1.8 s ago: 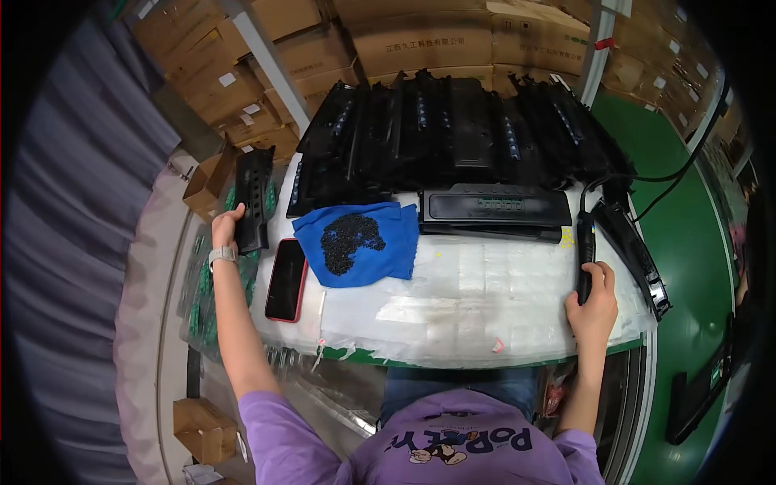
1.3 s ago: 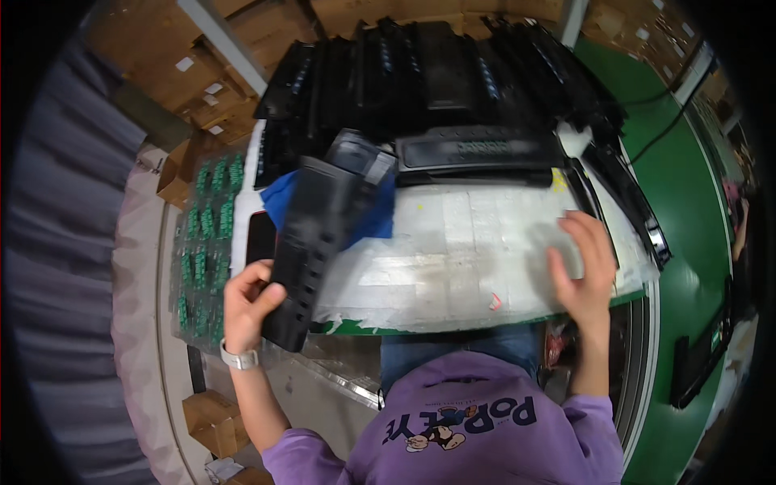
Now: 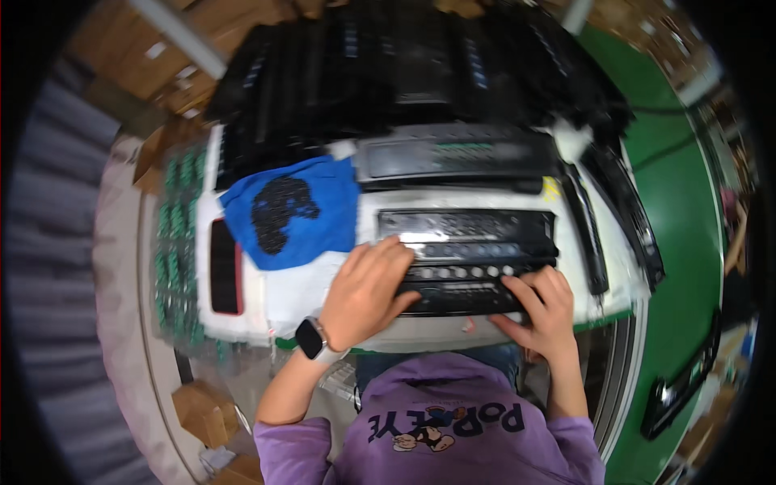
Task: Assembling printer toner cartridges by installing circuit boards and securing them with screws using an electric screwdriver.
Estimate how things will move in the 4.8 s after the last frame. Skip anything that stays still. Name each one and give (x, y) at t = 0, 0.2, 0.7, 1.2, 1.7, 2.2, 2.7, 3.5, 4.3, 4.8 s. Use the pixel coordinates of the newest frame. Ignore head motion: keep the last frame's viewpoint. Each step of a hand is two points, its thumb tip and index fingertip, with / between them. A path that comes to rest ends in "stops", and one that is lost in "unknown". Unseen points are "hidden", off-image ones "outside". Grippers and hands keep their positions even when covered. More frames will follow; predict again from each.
black plastic panel housing: (461, 291) (466, 285) (462, 276) (464, 279) (473, 294) (471, 284) (465, 281) (467, 281) (463, 269) (463, 269)
dark button strip: hidden hidden hidden (224, 188) (462, 274) (481, 265) (465, 263) stops
left hand: (409, 292)/(413, 254) (308, 228)/(297, 211) (238, 142)/(226, 145) (211, 172)/(232, 168) (436, 289)/(445, 276) (450, 284)/(462, 262) (436, 295)/(442, 257) (440, 297)/(439, 269) (187, 310)/(173, 307) (247, 319)/(227, 317)
right hand: (499, 317)/(511, 281) (504, 313)/(520, 281) (502, 304)/(520, 281) (505, 310)/(524, 285) (479, 320)/(478, 271) (506, 275)/(509, 261) (494, 269)/(491, 259) (504, 267)/(510, 260) (429, 315)/(427, 296) (399, 293)/(396, 279)

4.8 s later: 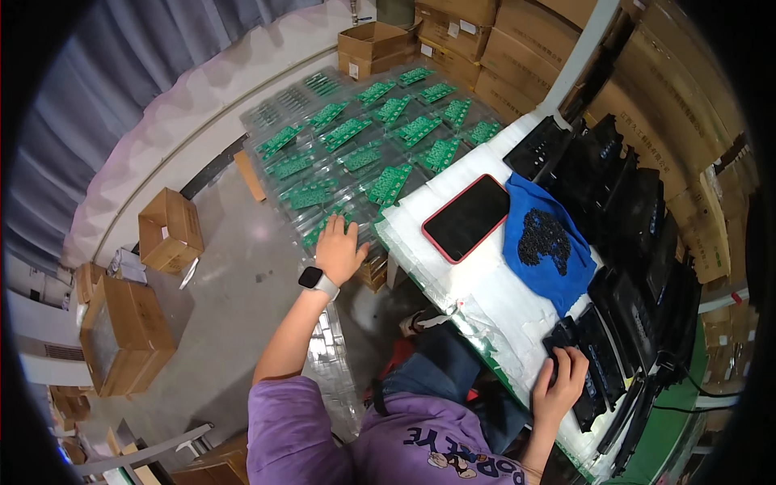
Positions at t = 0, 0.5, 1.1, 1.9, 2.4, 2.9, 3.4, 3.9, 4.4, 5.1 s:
black plastic panel housing: (575, 373) (575, 373) (575, 373) (575, 373) (575, 373) (575, 373) (567, 375) (565, 373) (560, 374) (556, 371)
green circuit board: hidden (358, 157) (416, 127) (405, 161) (459, 211) (542, 305) (592, 378) (584, 376) stops
green circuit board: (325, 229) (388, 179) (402, 185) (399, 175) (440, 217) (516, 304) (568, 362) (565, 359) (560, 365) (556, 370)
left hand: (367, 245)/(350, 223) (393, 189)/(377, 169) (418, 142)/(415, 140) (427, 156)/(414, 161) (412, 140)/(403, 137) (520, 301)/(524, 302) (576, 385)/(578, 385) (566, 384)/(578, 377) stops
right hand: (551, 361)/(560, 352) (518, 357)/(529, 347) (510, 357)/(515, 349) (509, 358)/(516, 348) (501, 353)/(513, 345) (547, 381)/(564, 374) (584, 431)/(599, 428) (588, 425)/(600, 422) (586, 422)/(598, 418) (579, 417)/(589, 413)

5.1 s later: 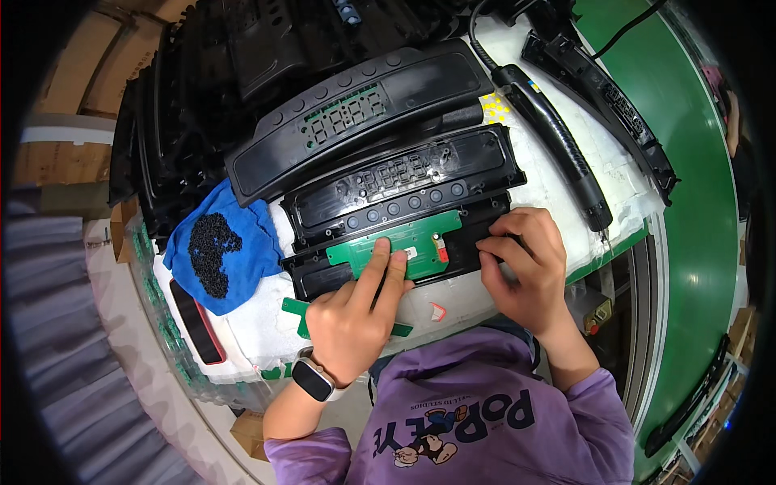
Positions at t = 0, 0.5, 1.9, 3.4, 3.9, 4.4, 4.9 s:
black plastic panel housing: (401, 181) (401, 181) (401, 181) (384, 192) (383, 198) (379, 199) (392, 189)
green circuit board: (342, 321) (345, 326) (328, 339) (381, 194) (385, 193) (383, 196) (401, 215)
left hand: (401, 282)/(398, 257) (398, 282)/(393, 257) (364, 269)/(353, 238) (343, 235)/(334, 207) (350, 241)/(347, 218) (349, 243)/(343, 223) (219, 255)/(204, 250)
right hand: (493, 255)/(492, 244) (493, 255)/(492, 246) (493, 252)/(493, 242) (417, 159)/(409, 154) (434, 179)/(417, 160) (428, 183)/(435, 159) (457, 146)/(461, 133)

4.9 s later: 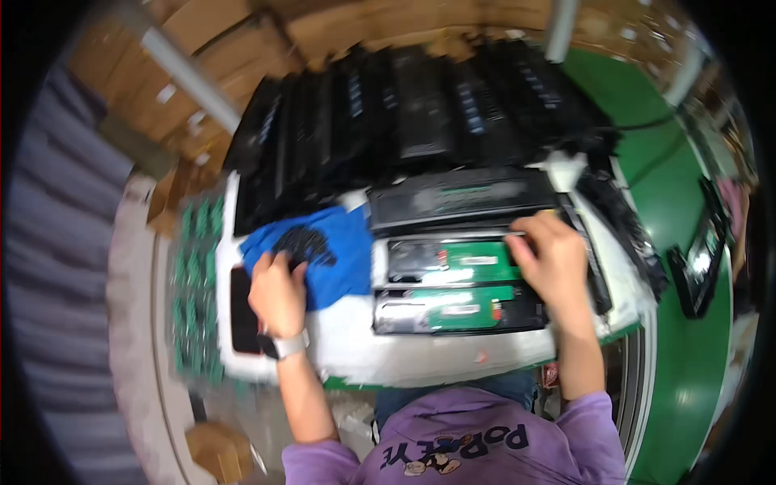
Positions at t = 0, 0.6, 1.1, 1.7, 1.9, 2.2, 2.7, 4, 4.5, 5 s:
black corded electric screwdriver: (587, 252) (560, 239) (572, 237) (615, 285) (581, 213) (501, 184) (513, 181) (475, 166) (454, 178) (513, 170)
left hand: (292, 269)/(280, 260) (269, 261)/(271, 249) (286, 255)/(291, 256) (365, 253)/(369, 259) (395, 270)/(396, 281) (375, 275)/(386, 276) (384, 277)/(386, 279) (387, 266)/(390, 267) (379, 259)/(379, 263) (385, 265)/(391, 269)
right hand: (512, 238)/(517, 230) (559, 232)/(574, 239) (555, 243)/(570, 233) (606, 237)/(585, 206) (548, 170)/(528, 144) (450, 138)/(434, 131) (458, 150)/(442, 155) (424, 200)/(425, 168) (408, 218)/(416, 197) (499, 164)/(468, 146)

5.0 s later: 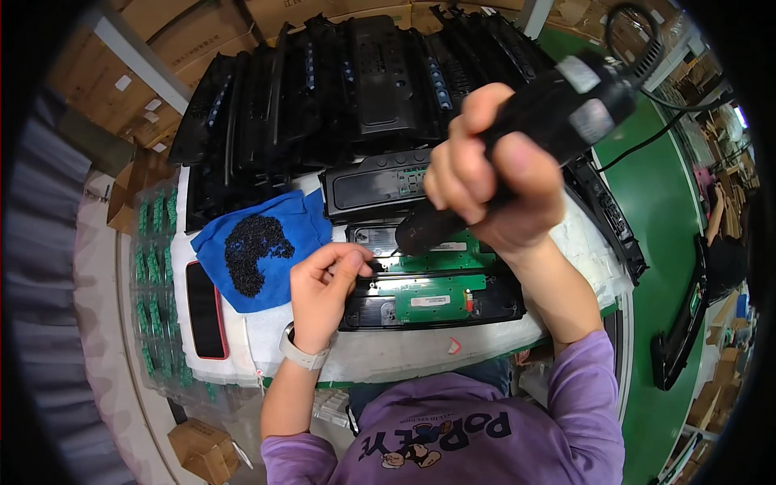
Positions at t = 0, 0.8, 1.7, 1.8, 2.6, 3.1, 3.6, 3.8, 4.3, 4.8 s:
black corded electric screwdriver: (515, 152) (486, 175) (425, 236) (414, 246) (518, 208) (507, 209) (510, 201) (519, 243) (491, 279) (525, 263)
left hand: (355, 252)/(361, 255) (380, 276)/(376, 262) (321, 237)/(338, 228) (318, 238)/(335, 229) (352, 258)/(359, 253) (367, 269)/(373, 263) (369, 265)/(375, 254) (326, 245)/(342, 237) (330, 244)/(346, 247) (361, 258)/(360, 253)
right hand: (500, 143)/(460, 120) (505, 125)/(463, 112) (364, 283)/(372, 246) (360, 289)/(367, 258) (596, 215)/(526, 152) (574, 218)/(500, 158) (552, 190)/(491, 150) (462, 277)/(462, 222) (420, 299)/(430, 277) (503, 315)/(490, 258)

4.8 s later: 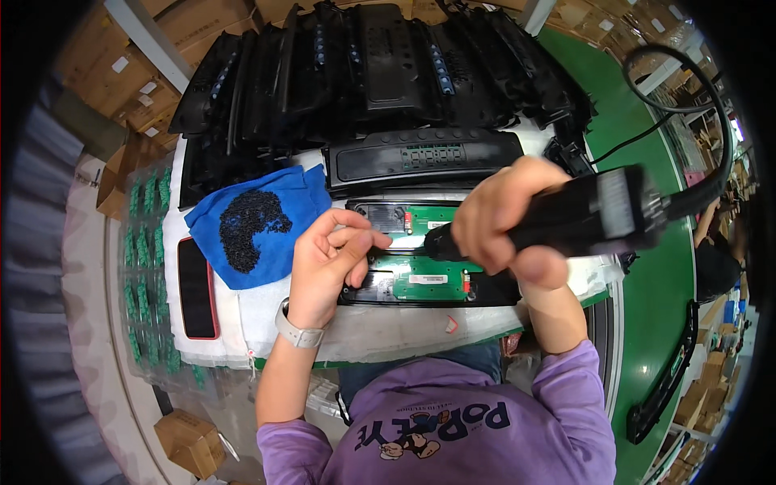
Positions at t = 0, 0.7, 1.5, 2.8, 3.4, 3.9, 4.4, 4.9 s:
black corded electric screwdriver: (540, 222) (543, 210) (511, 192) (552, 202) (549, 172) (527, 156) (500, 150) (556, 191)
left hand: (366, 230)/(366, 225) (404, 267)/(403, 263) (320, 215)/(339, 204) (406, 264)/(400, 263) (389, 250)/(386, 232) (355, 224)/(369, 218) (369, 230)/(375, 229) (400, 250)/(403, 258)
right hand: (520, 271)/(506, 218) (602, 204)/(566, 169) (461, 209)/(469, 177) (601, 192)/(566, 161) (562, 146)/(545, 131) (486, 148)/(489, 135) (448, 157)/(465, 151) (596, 172)/(567, 147)

